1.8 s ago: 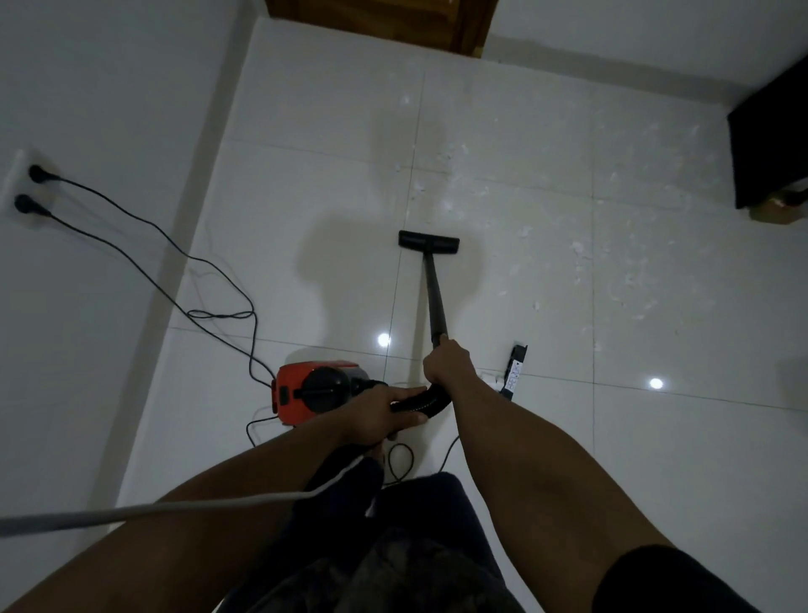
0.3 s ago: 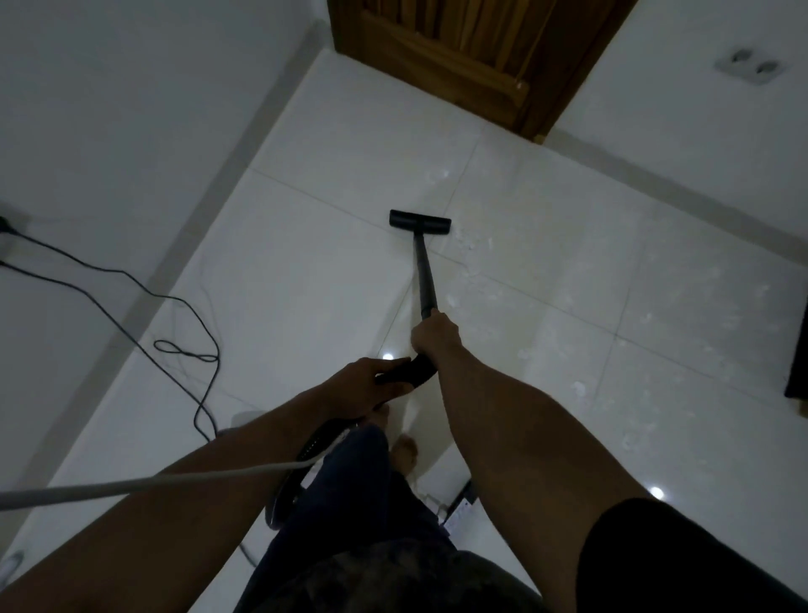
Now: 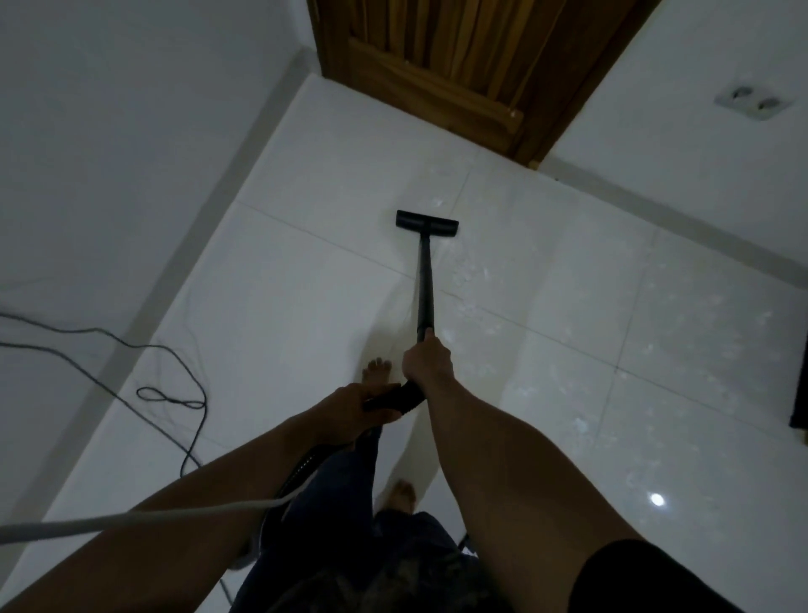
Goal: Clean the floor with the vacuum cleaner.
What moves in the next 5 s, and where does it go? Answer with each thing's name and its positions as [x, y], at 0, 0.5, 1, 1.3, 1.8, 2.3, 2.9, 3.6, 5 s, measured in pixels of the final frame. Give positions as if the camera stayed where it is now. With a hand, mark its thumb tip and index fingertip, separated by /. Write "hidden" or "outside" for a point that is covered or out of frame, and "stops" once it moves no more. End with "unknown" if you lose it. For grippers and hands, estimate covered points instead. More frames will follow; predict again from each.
black vacuum wand with floor nozzle: [427, 301] [429, 184] [439, 155] [444, 168] [418, 147] [432, 168] [492, 329] [426, 583] outside
left hand: [399, 409]/[402, 382] [388, 265]/[391, 248] [392, 238]/[393, 225] [395, 245]/[398, 233] [389, 221]/[387, 209] [395, 254]/[393, 239] [428, 469]/[427, 428] outside outside
right hand: [416, 353]/[434, 326] [413, 237]/[434, 220] [420, 210]/[440, 195] [425, 221]/[446, 207] [409, 196]/[426, 183] [418, 219]/[437, 204] [466, 385]/[489, 363] outside/[421, 582] outside

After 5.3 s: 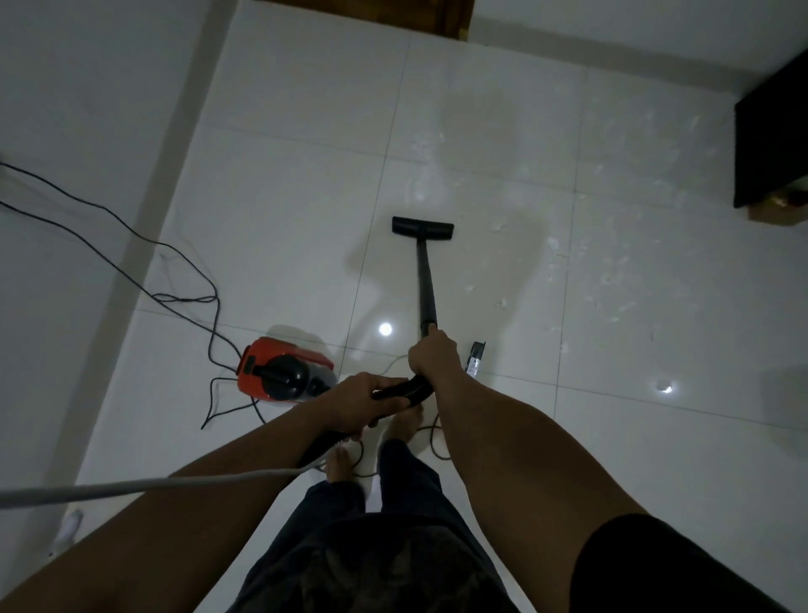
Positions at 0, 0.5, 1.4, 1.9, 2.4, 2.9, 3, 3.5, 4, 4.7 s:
black vacuum wand with floor nozzle: [427, 303] [447, 238] [437, 120] [442, 77] [456, 23] outside outside outside [460, 31] [440, 204]
left hand: [407, 399]/[412, 384] [444, 322]/[446, 315] [429, 181]/[425, 183] [432, 134]/[430, 132] [447, 78]/[440, 78] [443, 37]/[436, 41] [444, 27]/[436, 32] [445, 44]/[437, 47] [439, 117]/[434, 116] [390, 305]/[401, 288]
right hand: [422, 347]/[434, 325] [445, 286]/[454, 263] [433, 173]/[445, 155] [436, 134]/[449, 118] [450, 83]/[461, 68] [450, 39]/[461, 28] [449, 31]/[460, 21] [454, 38]/[464, 24] [452, 99]/[466, 81] [424, 270]/[445, 247]

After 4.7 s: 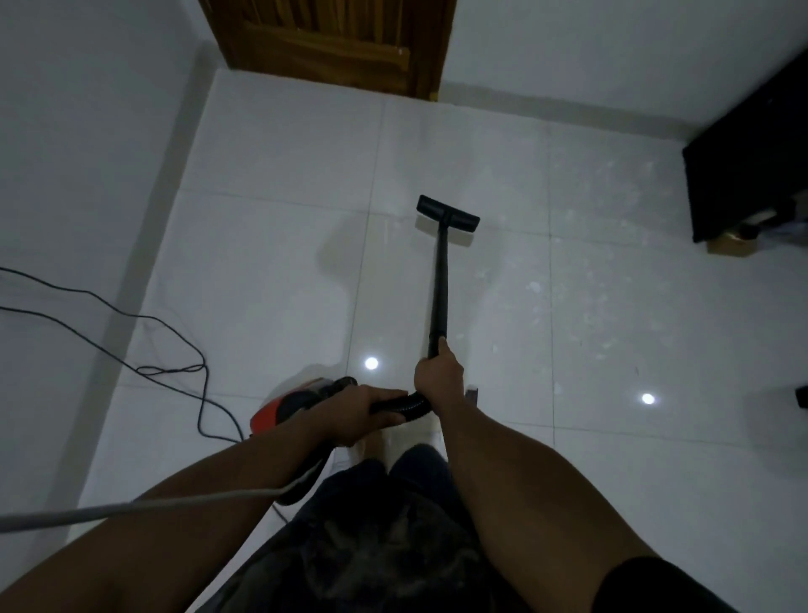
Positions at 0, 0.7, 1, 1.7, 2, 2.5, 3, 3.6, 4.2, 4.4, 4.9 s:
black vacuum wand with floor nozzle: [441, 301] [458, 495] [451, 570] [458, 536] [466, 473] [451, 336] [444, 280] [459, 216] [463, 152] [465, 134] [443, 92]
left hand: [401, 411]/[409, 388] outside/[419, 601] outside outside/[431, 612] [437, 590]/[442, 554] [436, 433]/[439, 408] [433, 362]/[433, 346] [465, 287]/[465, 282] [468, 209]/[464, 213] [463, 186]/[458, 192] [440, 139]/[437, 139]
right hand: [428, 363]/[446, 335] [430, 557]/[459, 509] [431, 612]/[445, 574] [453, 565]/[452, 548] [458, 509]/[466, 489] [450, 384]/[458, 360] [436, 325]/[450, 310] [452, 271]/[464, 260] [453, 210]/[462, 199] [459, 187]/[469, 175] [439, 140]/[449, 135]

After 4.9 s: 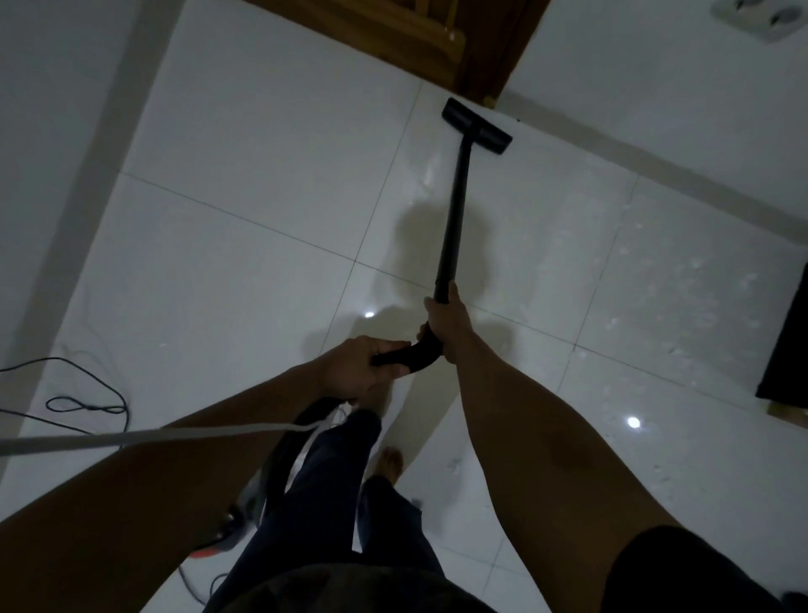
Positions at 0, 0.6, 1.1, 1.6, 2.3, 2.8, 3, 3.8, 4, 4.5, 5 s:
black vacuum wand with floor nozzle: [452, 238] [462, 274] [538, 473] outside outside outside outside outside outside outside outside
left hand: [405, 364]/[410, 338] [405, 401]/[412, 372] outside outside outside outside outside outside outside outside outside
right hand: [427, 305]/[451, 282] [435, 333]/[453, 309] [486, 503]/[512, 461] outside/[516, 608] outside outside outside outside outside outside outside

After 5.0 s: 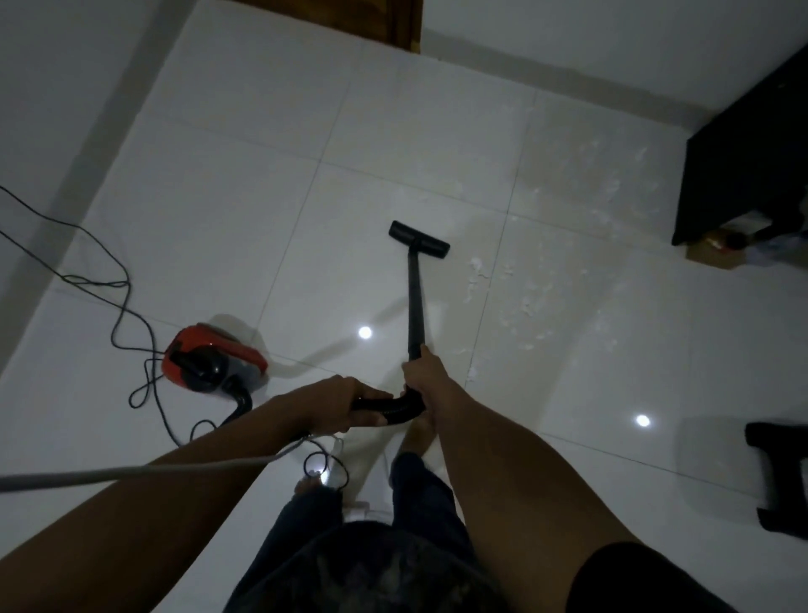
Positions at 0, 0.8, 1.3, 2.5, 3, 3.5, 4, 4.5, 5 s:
black vacuum wand with floor nozzle: [417, 319] [421, 201] [398, 119] [428, 4] [430, 10] [431, 34] [419, 104] [426, 214] [442, 364]
left hand: [385, 419]/[397, 396] [396, 264]/[404, 264] [367, 159]/[378, 160] [405, 38]/[407, 46] [410, 46]/[411, 49] [393, 100]/[392, 113] [354, 204]/[371, 197] [353, 319]/[374, 304] [361, 469]/[381, 446]
right hand: [403, 367]/[419, 346] [416, 260]/[430, 245] [393, 180]/[410, 175] [423, 68]/[437, 62] [424, 67]/[438, 61] [419, 100]/[436, 91] [398, 174]/[427, 158] [405, 275]/[433, 260] [418, 411]/[444, 388]

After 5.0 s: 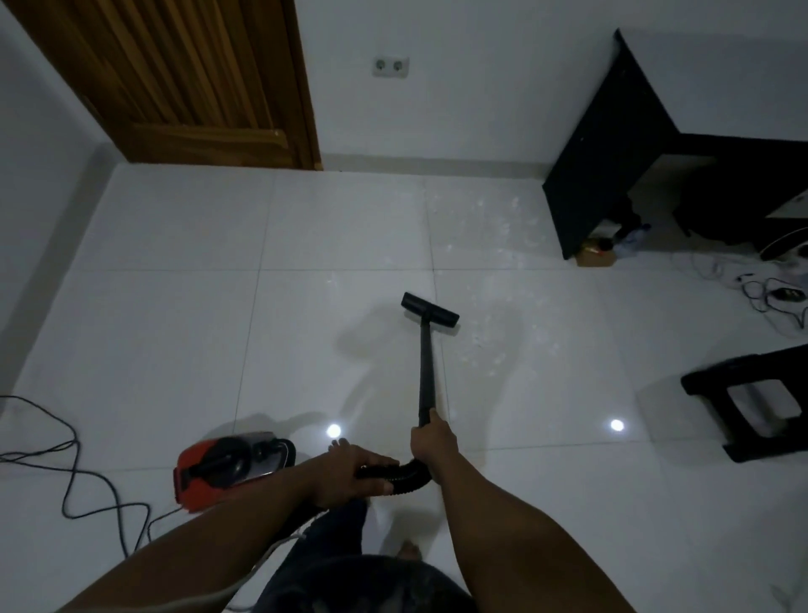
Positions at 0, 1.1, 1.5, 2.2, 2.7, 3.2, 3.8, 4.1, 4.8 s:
black vacuum wand with floor nozzle: [427, 379] [389, 610] outside [413, 590] [460, 529] [453, 455] [433, 336] [424, 292] [405, 213]
left hand: [392, 481]/[401, 461] outside outside outside outside [455, 588]/[452, 577] [443, 414]/[447, 409] [427, 353]/[430, 351] [411, 249]/[414, 252]
right hand: [420, 430]/[435, 406] outside outside outside [446, 583]/[464, 545] [448, 514]/[460, 479] [436, 390]/[445, 367] [422, 344]/[432, 324] [409, 259]/[413, 246]

